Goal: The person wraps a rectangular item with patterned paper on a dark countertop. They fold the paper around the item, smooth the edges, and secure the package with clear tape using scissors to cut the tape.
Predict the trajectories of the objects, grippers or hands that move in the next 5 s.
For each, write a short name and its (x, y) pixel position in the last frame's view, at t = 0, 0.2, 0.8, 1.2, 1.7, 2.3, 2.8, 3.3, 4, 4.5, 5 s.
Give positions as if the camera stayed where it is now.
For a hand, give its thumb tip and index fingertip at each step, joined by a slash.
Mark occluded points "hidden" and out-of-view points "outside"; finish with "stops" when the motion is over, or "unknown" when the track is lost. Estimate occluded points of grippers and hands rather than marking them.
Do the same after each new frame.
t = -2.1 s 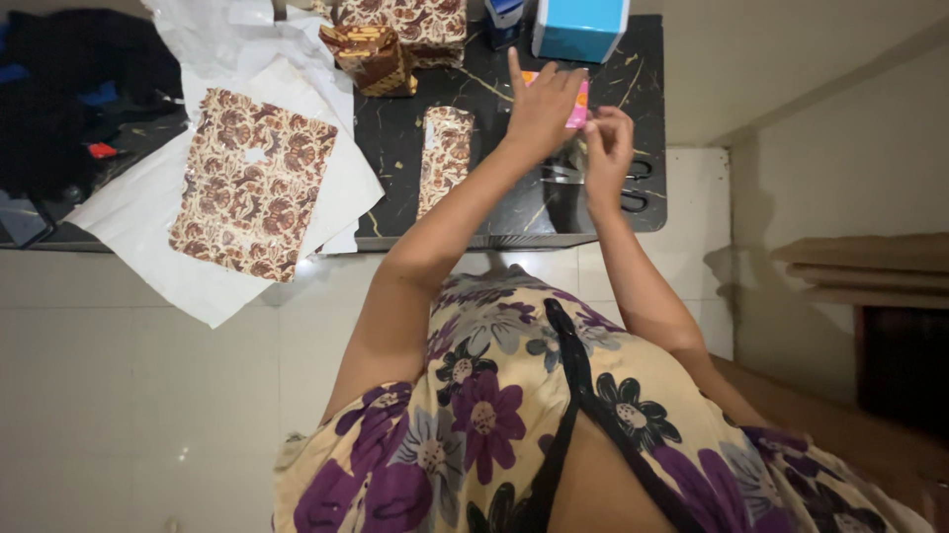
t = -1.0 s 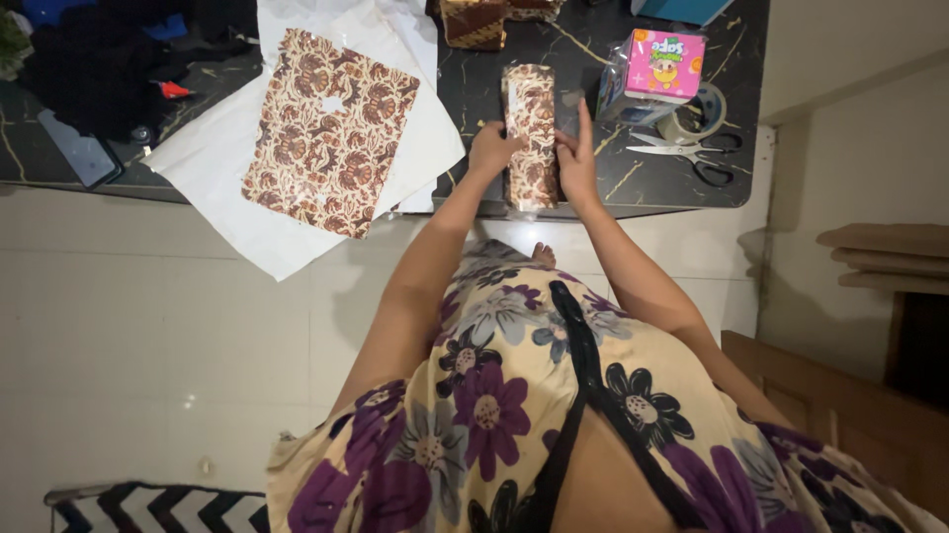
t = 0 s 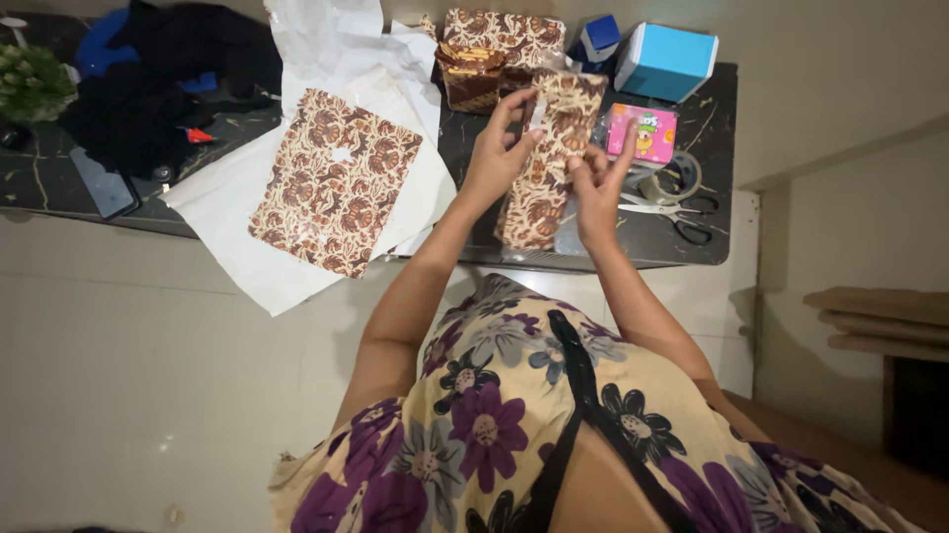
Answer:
long box wrapped in brown patterned paper: (547, 158) (551, 158) (551, 174) (558, 172) (551, 166) (562, 155) (567, 143) (542, 85) (549, 112) (535, 98) (548, 89)
strip of clear tape: (632, 121) (654, 87) hidden hidden hidden hidden (678, 46) (668, 75) (664, 49) (652, 106) (580, 123)
left hand: (540, 134)/(530, 92) (543, 137)/(530, 94) (549, 161)/(556, 117) (556, 161)/(559, 113) (554, 148)/(558, 106) (548, 135)/(549, 106) (544, 114)/(535, 85) (501, 63)/(507, 53) (505, 57)/(537, 51) (462, 42)/(504, 26) (525, 29)/(495, 12)
right hand: (574, 160)/(640, 122) (589, 134)/(657, 98) (604, 116)/(637, 30) (601, 84)/(633, 13) (591, 119)/(639, 30) (633, 99)/(673, 41) (614, 102)/(685, 55) (618, 137)/(682, 77) (593, 128)/(674, 60) (663, 118)/(654, 107) (589, 169)/(567, 147)

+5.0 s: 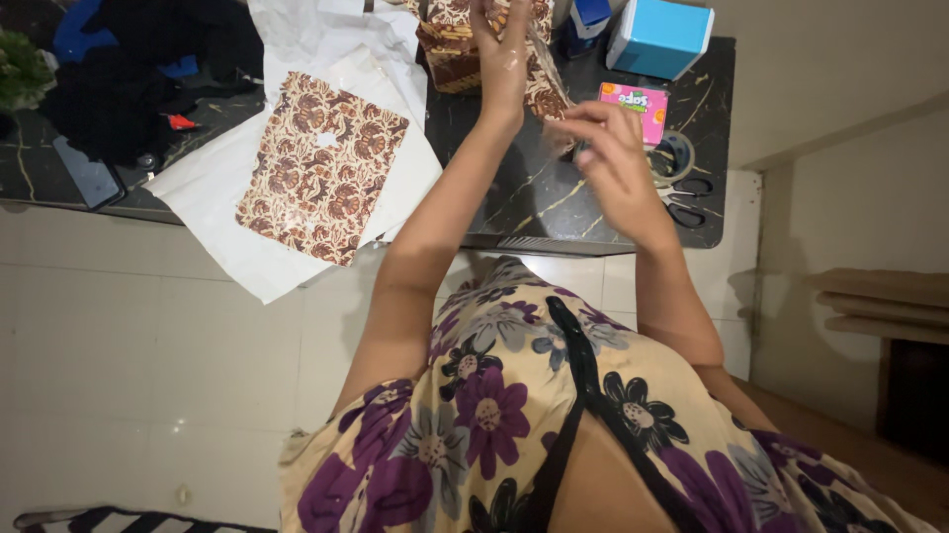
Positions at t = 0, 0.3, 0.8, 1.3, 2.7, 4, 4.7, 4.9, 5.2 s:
long box wrapped in brown patterned paper: (543, 71) (546, 73) (542, 75) (535, 68) (538, 65) (508, 72) (521, 174) (520, 177) (524, 164)
strip of clear tape: (575, 107) (538, 116) (486, 129) (446, 130) (463, 153) hidden hidden hidden hidden
left hand: (518, 8)/outside (543, 11)/outside (503, 3)/outside outside (458, 14)/outside (493, 31)/(494, 24) (529, 128)/(519, 95) (529, 127)/(521, 95) (521, 114)/(508, 91)
right hand: (585, 155)/(561, 132) (533, 152)/(541, 133) (529, 145)/(571, 91) (571, 177)/(570, 136) (558, 175)/(559, 167) (541, 204)/(527, 182) (558, 105)/(557, 107) (557, 104)/(556, 111) (556, 97)/(563, 83)

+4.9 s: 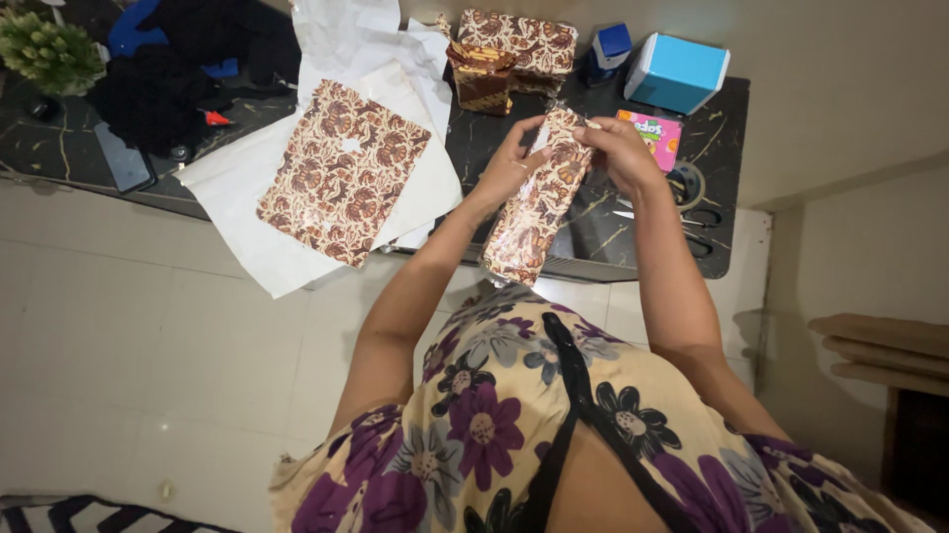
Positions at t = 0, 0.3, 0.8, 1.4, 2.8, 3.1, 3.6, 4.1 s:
long box wrapped in brown patterned paper: (538, 198) (543, 186) (549, 185) (552, 188) (543, 178) (543, 180) (542, 182) (544, 199)
left hand: (551, 151)/(545, 120) (544, 138)/(533, 116) (539, 123)/(531, 105) (539, 114)/(539, 115) (556, 117)/(547, 97) (551, 115)/(545, 107) (546, 110)/(543, 107) (547, 124)/(528, 108)
right hand: (580, 131)/(578, 138) (580, 125)/(587, 112) (578, 127)/(577, 112) (580, 132)/(582, 119) (583, 130)/(587, 114) (581, 131)/(584, 115) (584, 122)/(580, 127) (588, 132)/(586, 135)

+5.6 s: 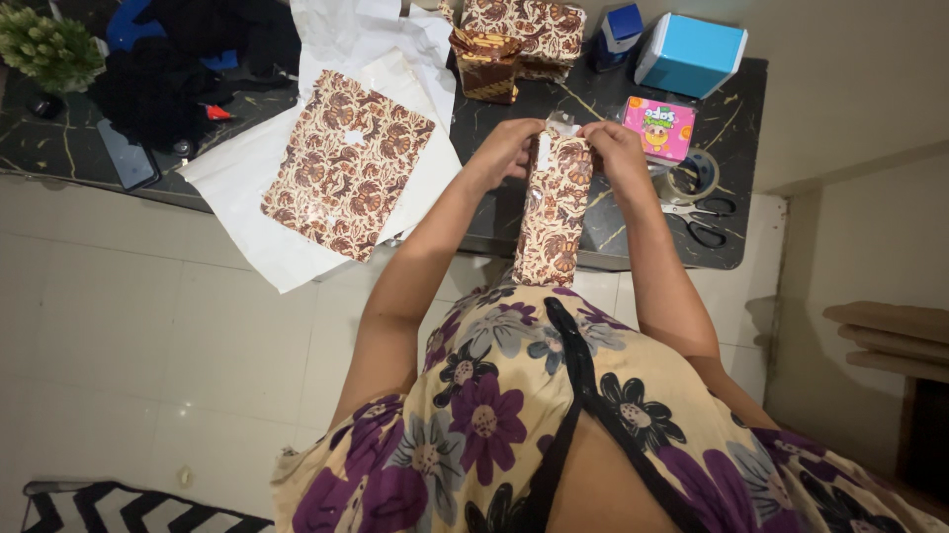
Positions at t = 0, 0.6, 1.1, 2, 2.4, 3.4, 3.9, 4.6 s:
long box wrapped in brown patterned paper: (555, 207) (553, 208) (547, 215) (567, 243) (571, 228) (537, 202) (536, 199) (509, 220)
left hand: (539, 125)/(553, 132) (539, 122)/(548, 124) (524, 139)/(530, 139) (527, 196)/(523, 187) (524, 187)/(523, 181) (490, 168)/(489, 162) (497, 157)/(495, 154) (473, 182)/(471, 173)
right hand: (591, 129)/(581, 135) (587, 131)/(574, 136) (570, 136)/(563, 127) (552, 174)/(536, 175) (549, 160)/(538, 171) (501, 152)/(504, 158) (506, 147)/(509, 151) (490, 171)/(483, 165)

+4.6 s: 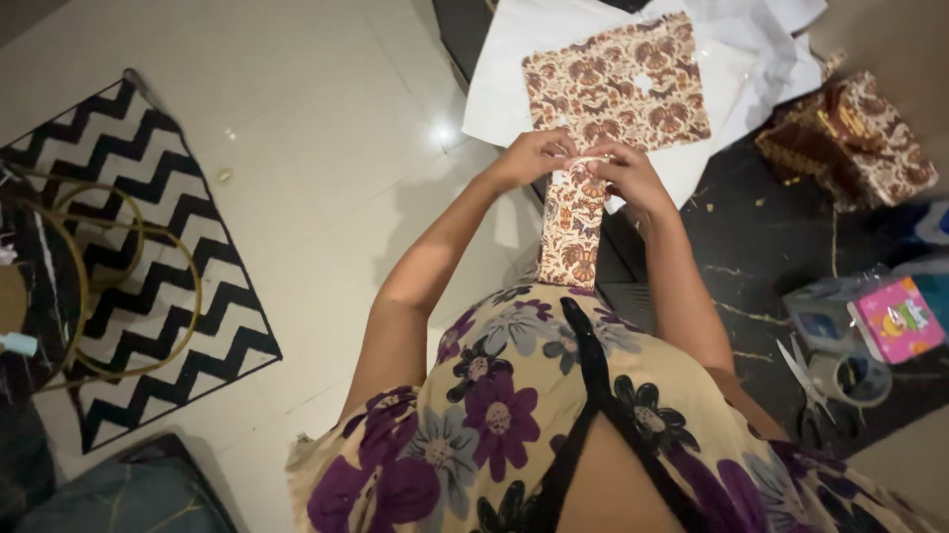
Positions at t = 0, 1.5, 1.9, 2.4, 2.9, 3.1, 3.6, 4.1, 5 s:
long box wrapped in brown patterned paper: (572, 222) (664, 75) (703, 46) (711, 51) (732, 87) (711, 128) (703, 132) (692, 142) (689, 167)
left hand: (569, 166)/(574, 158) (568, 94)/(575, 93) (617, 107)/(610, 87) (711, 104)/outside (714, 137)/(704, 36) (715, 126)/(723, 69) (710, 135)/(722, 88) (712, 137)/(725, 96) (695, 160)/(704, 144)
right hand: (592, 168)/(589, 159) (611, 151)/(627, 109) (645, 107)/(677, 80) (651, 135)/(696, 100) (737, 105)/(772, 77) (759, 115)/(778, 91) (765, 127)/(807, 108) (759, 132)/(791, 126) (720, 162)/(737, 156)

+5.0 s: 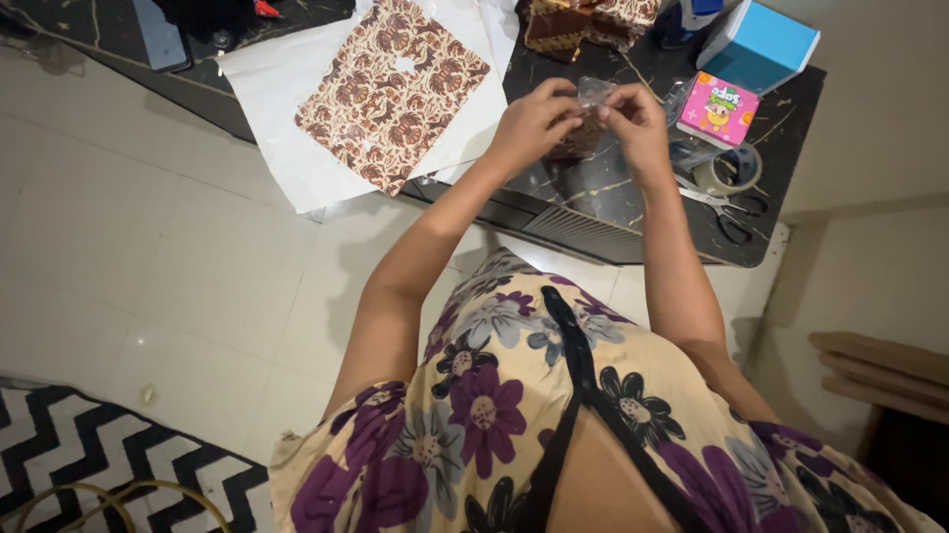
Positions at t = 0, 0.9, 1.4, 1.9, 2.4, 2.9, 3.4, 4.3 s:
left hand: (578, 123)/(577, 105) (587, 119)/(581, 107) (587, 114)/(578, 106) (588, 114)/(579, 106) (587, 115)/(577, 109) (582, 94)/(583, 83) (575, 90)/(576, 81) (579, 89)/(570, 83)
right hand: (600, 111)/(611, 99) (601, 114)/(607, 103) (604, 107)/(615, 86) (616, 98)/(621, 97) (603, 118)/(609, 107) (602, 117)/(611, 92) (602, 91)/(603, 87) (597, 91)/(603, 81)

